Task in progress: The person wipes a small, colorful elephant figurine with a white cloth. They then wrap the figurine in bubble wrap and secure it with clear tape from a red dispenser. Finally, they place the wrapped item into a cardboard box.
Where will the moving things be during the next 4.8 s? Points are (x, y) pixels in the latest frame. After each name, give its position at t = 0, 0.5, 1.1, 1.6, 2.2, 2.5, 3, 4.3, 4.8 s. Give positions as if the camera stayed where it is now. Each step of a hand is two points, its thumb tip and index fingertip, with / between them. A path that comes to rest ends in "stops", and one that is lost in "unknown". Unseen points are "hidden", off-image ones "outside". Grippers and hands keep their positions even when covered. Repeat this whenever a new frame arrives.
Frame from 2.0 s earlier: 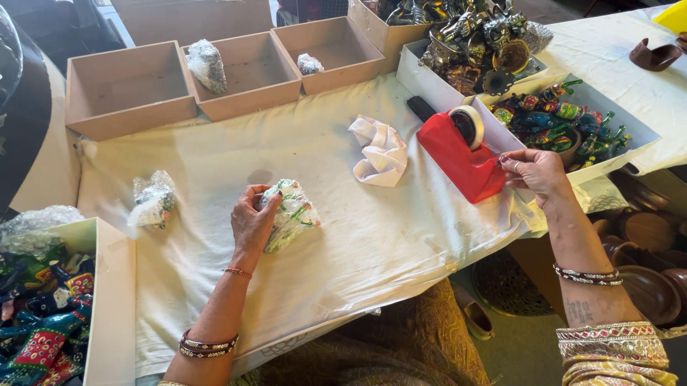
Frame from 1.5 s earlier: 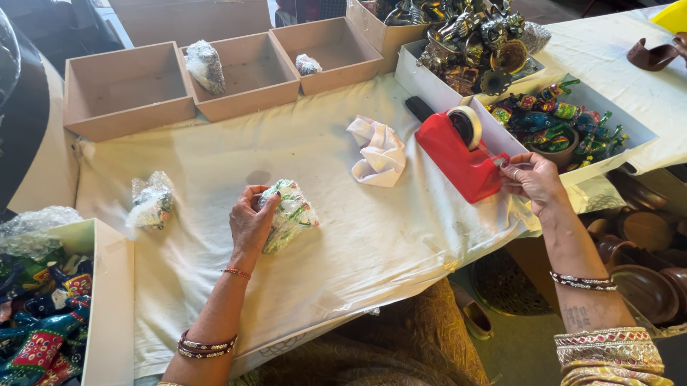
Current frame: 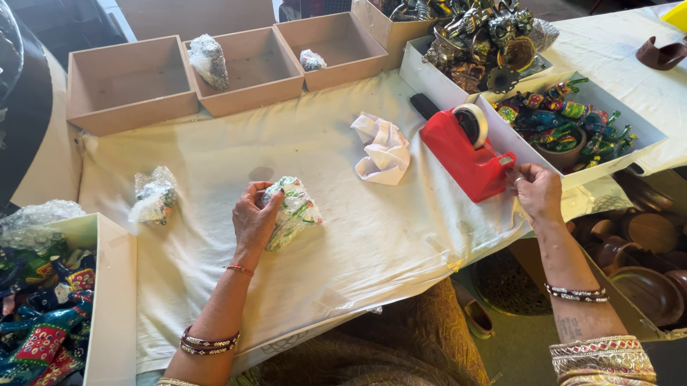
bubble-wrapped green elephant figurine: (290, 210) (298, 207) (291, 210) (297, 226) (299, 222) (287, 206) (260, 198) (286, 190) (281, 190)
left hand: (281, 192)/(273, 188) (294, 194)/(283, 184) (293, 199)/(285, 187) (296, 215)/(296, 193) (295, 214)/(292, 191) (287, 202)/(276, 177) (256, 189)/(241, 177) (274, 181)/(274, 170) (262, 174)/(267, 168)
right hand: (508, 169)/(508, 172) (415, 195)/(412, 194) (303, 190)/(305, 198) (303, 199)/(310, 204) (313, 195)/(330, 204) (316, 169)/(323, 175) (271, 238)/(272, 196) (316, 164)/(305, 172) (306, 185)/(301, 172)

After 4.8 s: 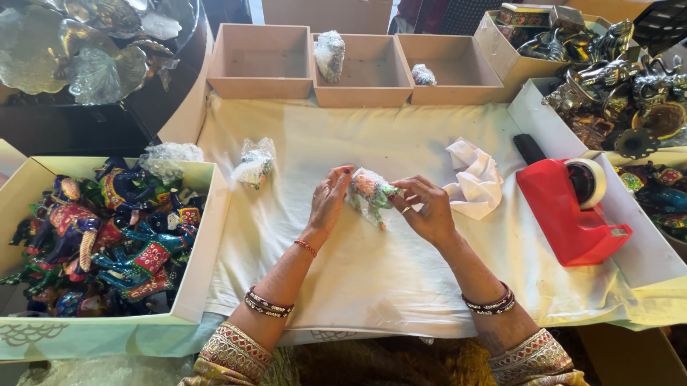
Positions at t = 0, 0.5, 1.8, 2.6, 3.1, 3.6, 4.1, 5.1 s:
bubble-wrapped green elephant figurine: (370, 195) (428, 113) (430, 42) (426, 44) (420, 56) stops
white cloth: (473, 179) (473, 179) (473, 179) (473, 179) (450, 167) (435, 188) (373, 168) (360, 179)
left hand: (350, 174)/(354, 169) (354, 184)/(350, 175) (369, 212)/(366, 194) (368, 212)/(364, 193) (358, 200)/(353, 184) (353, 205)/(352, 189) (357, 220)/(357, 203) (349, 199)/(347, 189)
right hand: (391, 196)/(389, 183) (449, 116)/(449, 105) (447, 57)/(450, 51) (445, 69)/(453, 56) (427, 138)/(440, 130) (440, 220)/(427, 181) (389, 188)/(380, 166) (373, 195)/(360, 169)

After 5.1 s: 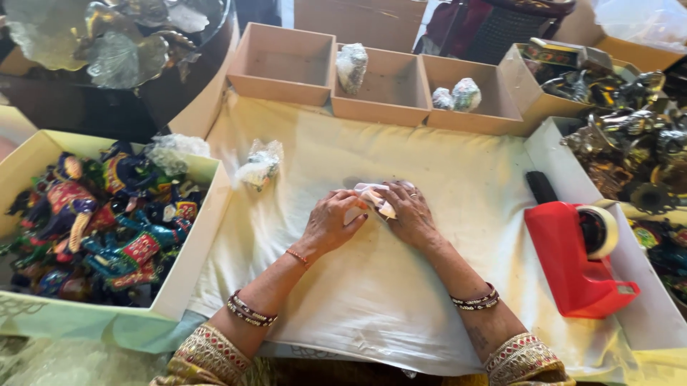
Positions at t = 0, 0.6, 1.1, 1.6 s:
small bubble-wrapped figurine: (260, 164) (261, 159) (342, 186) hidden
white cloth: (376, 198) (371, 202) (386, 192) (361, 213)
left hand: (362, 218)/(362, 207) (270, 180)/(259, 155) (319, 176)/(331, 168) (367, 234)/(369, 224)
right hand: (386, 216)/(377, 189) (384, 218)/(376, 191) (393, 209)/(391, 188) (362, 216)/(361, 200)

